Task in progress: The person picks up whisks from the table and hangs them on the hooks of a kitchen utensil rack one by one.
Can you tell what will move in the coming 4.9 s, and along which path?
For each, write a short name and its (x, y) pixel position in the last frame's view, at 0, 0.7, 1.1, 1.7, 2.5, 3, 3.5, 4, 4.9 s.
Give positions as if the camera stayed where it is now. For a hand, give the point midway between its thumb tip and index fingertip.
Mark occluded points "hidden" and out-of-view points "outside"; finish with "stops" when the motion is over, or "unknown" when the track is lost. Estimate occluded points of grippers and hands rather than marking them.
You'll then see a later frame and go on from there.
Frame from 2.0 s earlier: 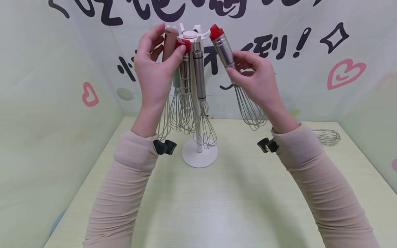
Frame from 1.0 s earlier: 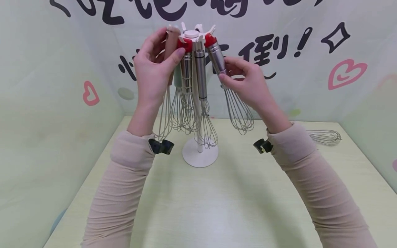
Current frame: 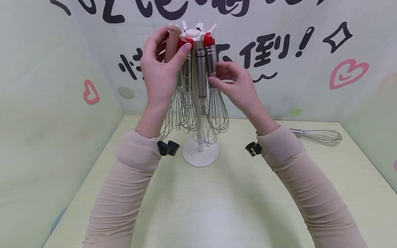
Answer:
red-capped steel whisk: (214, 84) (206, 90) stops
red-capped steel whisk: (310, 135) (310, 135) (310, 135) (310, 135) (302, 133) (304, 132) (305, 132) (303, 136) (302, 142)
left hand: (174, 37) (174, 34) (174, 34) (175, 34) (170, 34) (166, 32) (164, 32) (164, 31) (171, 30)
right hand: (207, 73) (242, 86) (266, 106) (279, 121) (286, 132) (284, 132) (284, 133) (284, 137) (281, 141)

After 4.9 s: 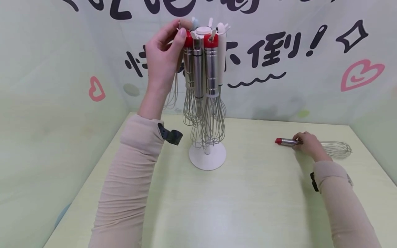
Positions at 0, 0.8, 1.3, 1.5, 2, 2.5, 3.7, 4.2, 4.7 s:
red-capped steel whisk: (313, 146) (306, 140) (297, 132) (294, 128) (286, 117) (279, 109) (267, 96) (264, 94) (261, 88)
left hand: (178, 27) (186, 33) (187, 36) (186, 37) stops
right hand: (288, 143) (283, 133) (282, 121) (283, 114) (278, 104) (272, 96) (260, 85) (257, 81) (253, 77)

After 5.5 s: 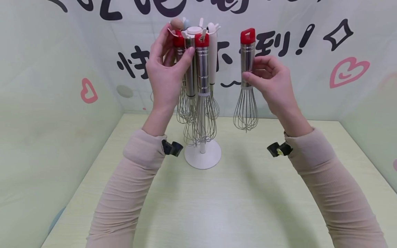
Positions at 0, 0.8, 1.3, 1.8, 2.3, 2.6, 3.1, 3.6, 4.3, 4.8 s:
red-capped steel whisk: (247, 81) (244, 78) (240, 77) (239, 77) (237, 77) (235, 78) (230, 82) (227, 82) (222, 83) (220, 83)
right hand: (241, 70) (234, 64) (230, 63) (229, 62) (227, 62) (224, 64) (220, 67) (218, 68) (213, 69) (212, 70)

